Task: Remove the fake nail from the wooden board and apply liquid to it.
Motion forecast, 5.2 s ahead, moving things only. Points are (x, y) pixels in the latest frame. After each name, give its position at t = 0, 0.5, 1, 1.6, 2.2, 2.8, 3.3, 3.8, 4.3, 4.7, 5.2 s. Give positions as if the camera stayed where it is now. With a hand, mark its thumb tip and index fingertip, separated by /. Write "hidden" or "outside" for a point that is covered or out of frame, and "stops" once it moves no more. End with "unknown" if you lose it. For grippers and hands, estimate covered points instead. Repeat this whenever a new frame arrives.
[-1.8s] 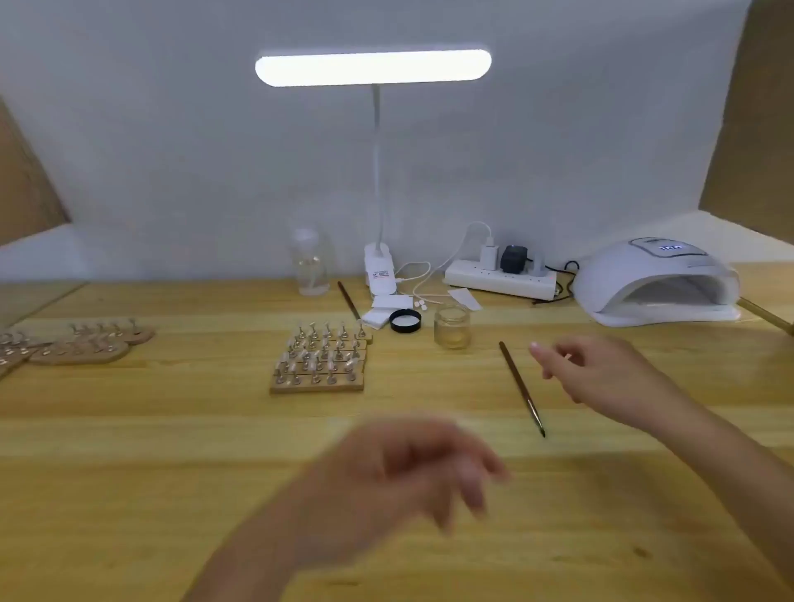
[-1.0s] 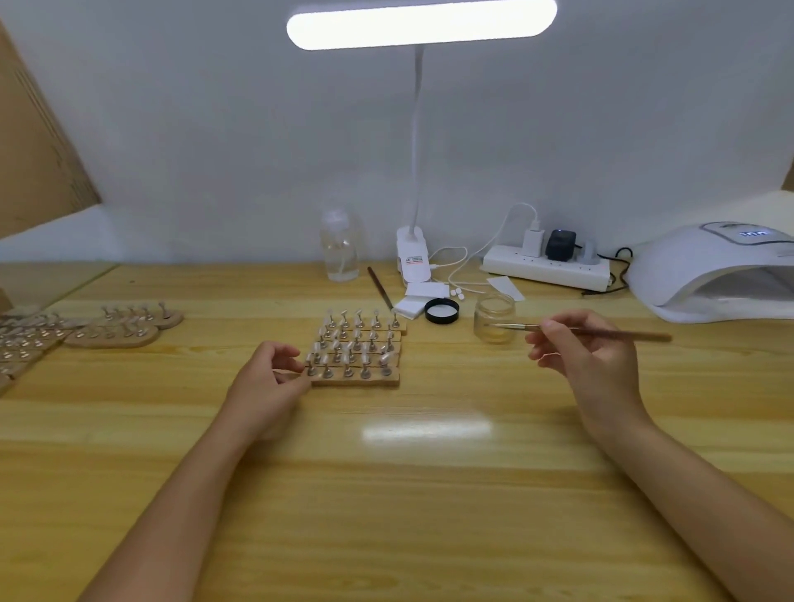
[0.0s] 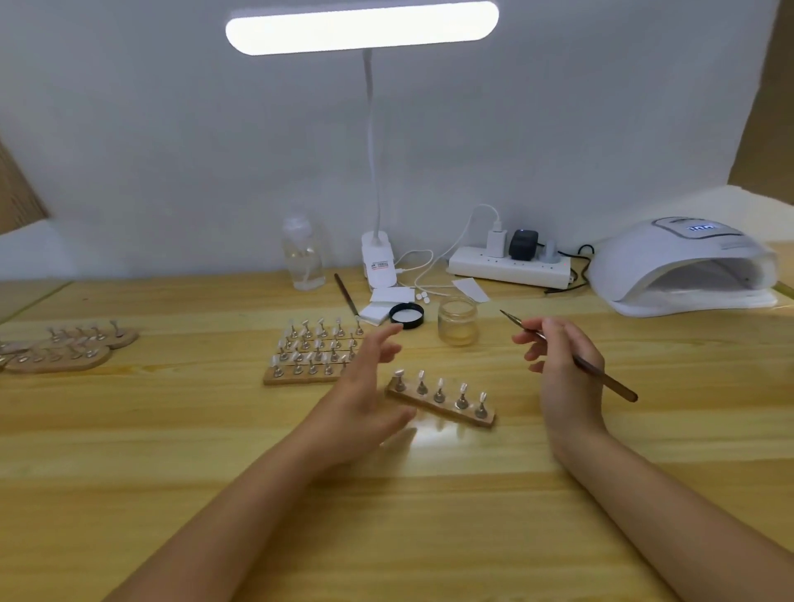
brown-handled nail brush: (571, 356) (586, 360) (575, 360) (577, 263) (479, 267) (500, 257) (530, 256) (549, 308) (560, 383) (534, 394) (533, 400)
wooden nail holder strip: (440, 405) (464, 377) stops
fake nail on metal stand: (399, 380) (425, 368) (423, 365) (423, 361) (423, 362) (424, 363) (423, 362) (429, 367) (439, 373) stops
fake nail on metal stand: (422, 384) (447, 363) stops
left hand: (421, 413)/(414, 332) (457, 379)/(445, 316) (440, 374)/(441, 320) (437, 367)/(440, 336) (432, 366)/(436, 356) (438, 368)/(436, 359) (437, 370)/(439, 359) (437, 371)/(435, 371) (445, 380)/(447, 373) (431, 376)/(439, 370) (434, 377)/(439, 370)
right hand: (545, 319)/(521, 324) (551, 318)/(544, 323) (536, 317)/(529, 328) (529, 227)/(526, 252) (438, 272)/(465, 285) (470, 251)/(484, 272) (503, 249)/(510, 267) (510, 270)/(481, 295) (504, 329)/(478, 363) (481, 344)/(456, 375) (473, 347)/(455, 386)

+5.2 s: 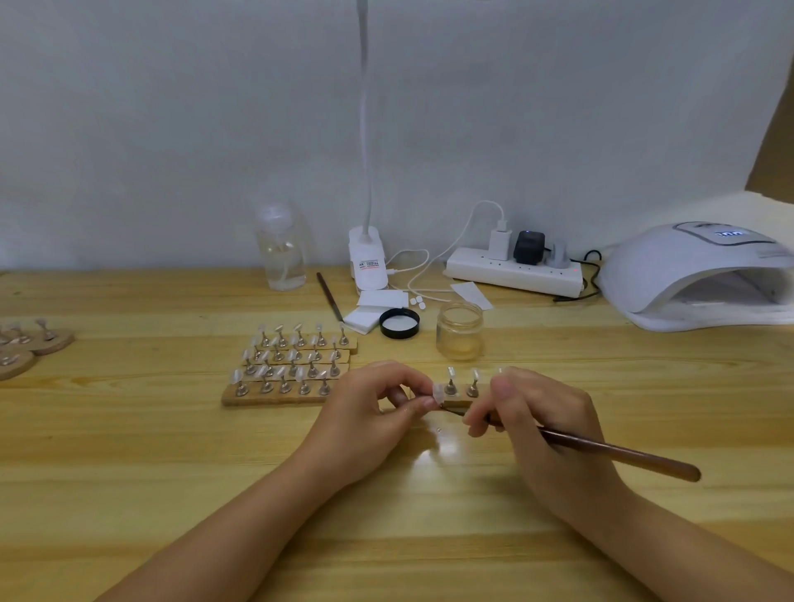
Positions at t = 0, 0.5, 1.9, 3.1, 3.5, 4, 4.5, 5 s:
brown-handled nail brush: (571, 441) (564, 438) (571, 434) (550, 428) (559, 424) stops
right hand: (493, 370)/(466, 417) (493, 370)/(459, 415) (483, 377)/(460, 420) (492, 367)/(448, 404) (500, 362)/(457, 397) stops

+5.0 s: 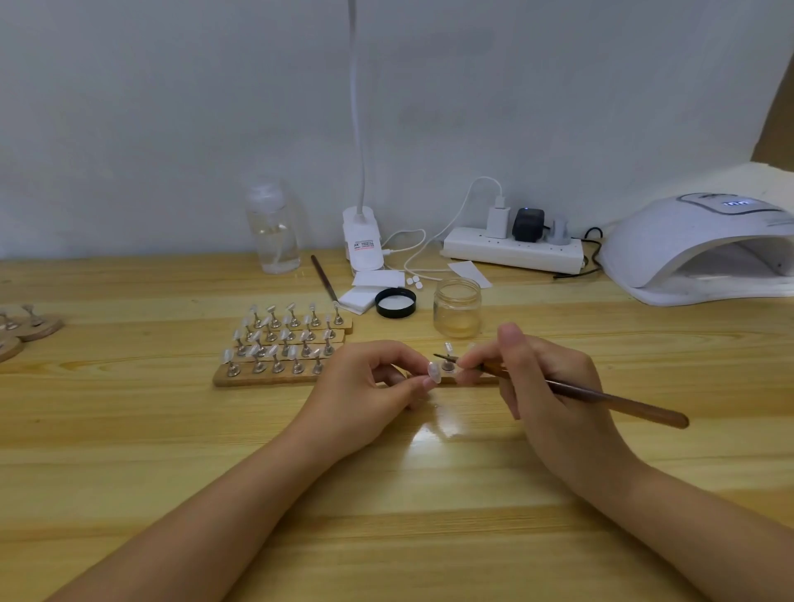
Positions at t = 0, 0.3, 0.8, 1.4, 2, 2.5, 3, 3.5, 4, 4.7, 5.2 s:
brown-handled nail brush: (562, 387) (572, 394) (574, 391) (557, 401) (568, 401) (535, 408) (545, 398) (552, 401) (562, 398) (556, 401) (567, 398)
right hand: (487, 325)/(455, 368) (508, 334)/(459, 388) (510, 336)/(460, 391) (491, 342)/(445, 383) (500, 341)/(455, 394) (456, 357)/(443, 373) (486, 338)/(451, 380) (489, 339)/(454, 385) (502, 332)/(462, 380) (494, 340)/(454, 389) (507, 334)/(465, 392)

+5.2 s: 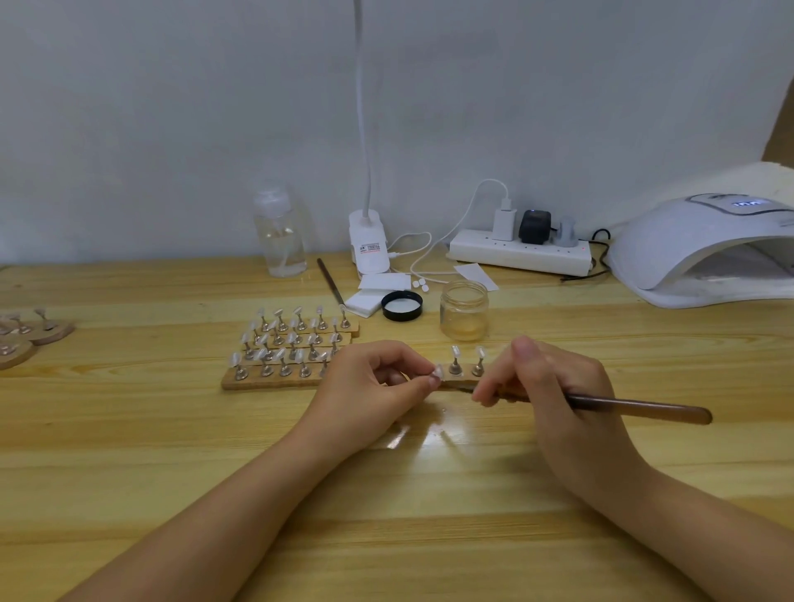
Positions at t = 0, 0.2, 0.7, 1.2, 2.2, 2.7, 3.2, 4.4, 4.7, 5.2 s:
brown-handled nail brush: (577, 402) (553, 400) (566, 404) (567, 408) (571, 400) (564, 393) (559, 399) (597, 379) (598, 371) (603, 364)
fake nail on metal stand: (437, 372) (437, 374) (437, 372) (437, 373) (436, 368) (437, 368) (433, 362) (437, 348) (434, 360) (426, 360)
left hand: (443, 377)/(447, 378) (441, 378)/(441, 381) (441, 377)/(442, 375) (440, 378)/(440, 377) (441, 372)/(440, 374) (443, 373)/(447, 372) (434, 370)/(449, 361) (442, 354)/(448, 354) (440, 365)/(443, 365) (437, 369)/(440, 325)
right hand: (516, 338)/(473, 395) (497, 340)/(460, 382) (503, 342)/(465, 397) (501, 343)/(464, 394) (514, 336)/(470, 379) (511, 333)/(468, 374) (498, 338)/(459, 382) (545, 315)/(491, 365) (551, 308)/(497, 357) (556, 305)/(505, 347)

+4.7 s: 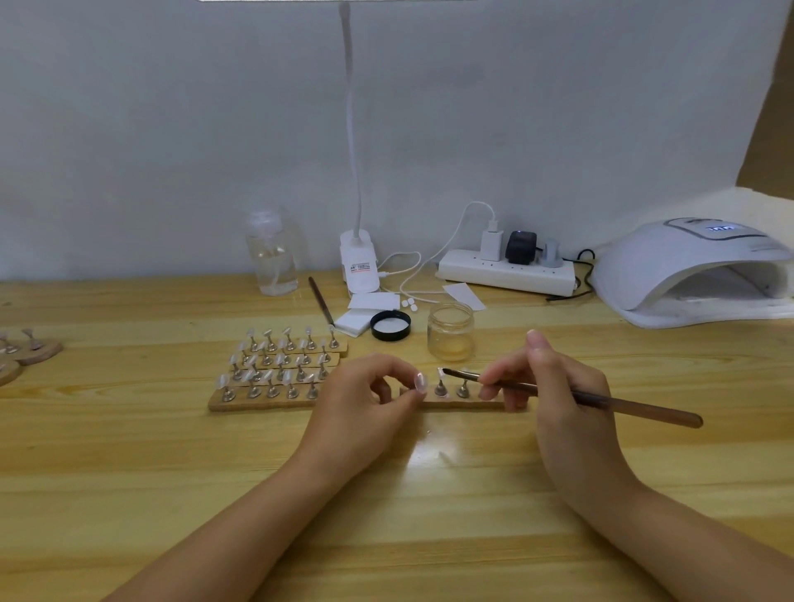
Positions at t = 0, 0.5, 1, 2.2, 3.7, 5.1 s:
brown-handled nail brush: (573, 396) (578, 389) (565, 273) (520, 268) (580, 449) (574, 439)
fake nail on metal stand: (440, 381) (440, 381) (440, 381) (442, 379) (436, 404) (437, 405)
left hand: (425, 387)/(428, 387) (423, 391)/(425, 347) (455, 386)/(447, 348) (453, 386)/(447, 383) (432, 416)/(445, 409) (433, 416)/(444, 405)
right hand: (529, 335)/(478, 381) (533, 331)/(486, 372) (499, 248)/(515, 277) (485, 256)/(494, 284) (503, 379)/(469, 417) (510, 375)/(472, 424)

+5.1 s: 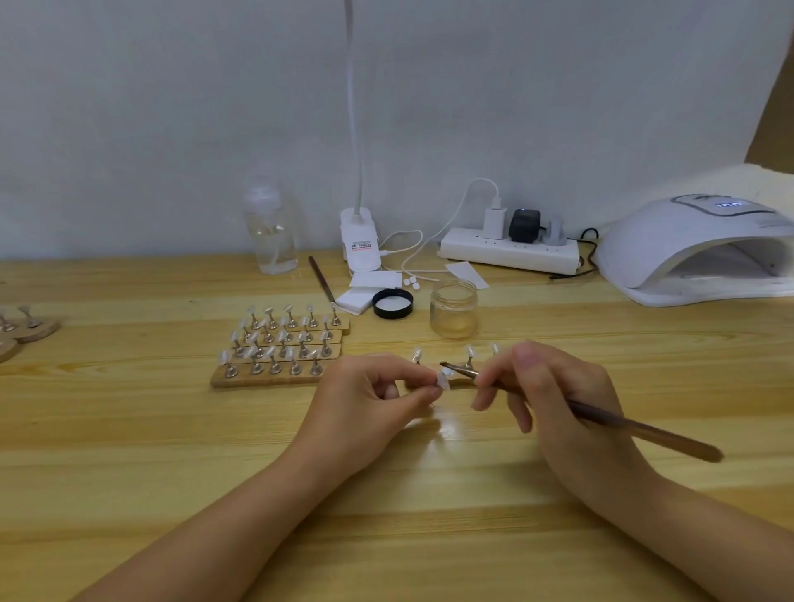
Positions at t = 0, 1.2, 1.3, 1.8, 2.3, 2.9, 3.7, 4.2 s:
brown-handled nail brush: (582, 410) (583, 408) (600, 408) (586, 410) (572, 402) (577, 400) (567, 393) (570, 397)
left hand: (438, 390)/(450, 379) (440, 385)/(448, 377) (443, 386)/(448, 380) (445, 389)/(443, 388) stops
right hand: (518, 347)/(479, 397) (521, 347)/(473, 403) (534, 344)/(486, 410) (520, 352)/(479, 412) (514, 347)/(475, 398) (502, 344)/(473, 404) (498, 339)/(471, 390) (508, 341)/(469, 388)

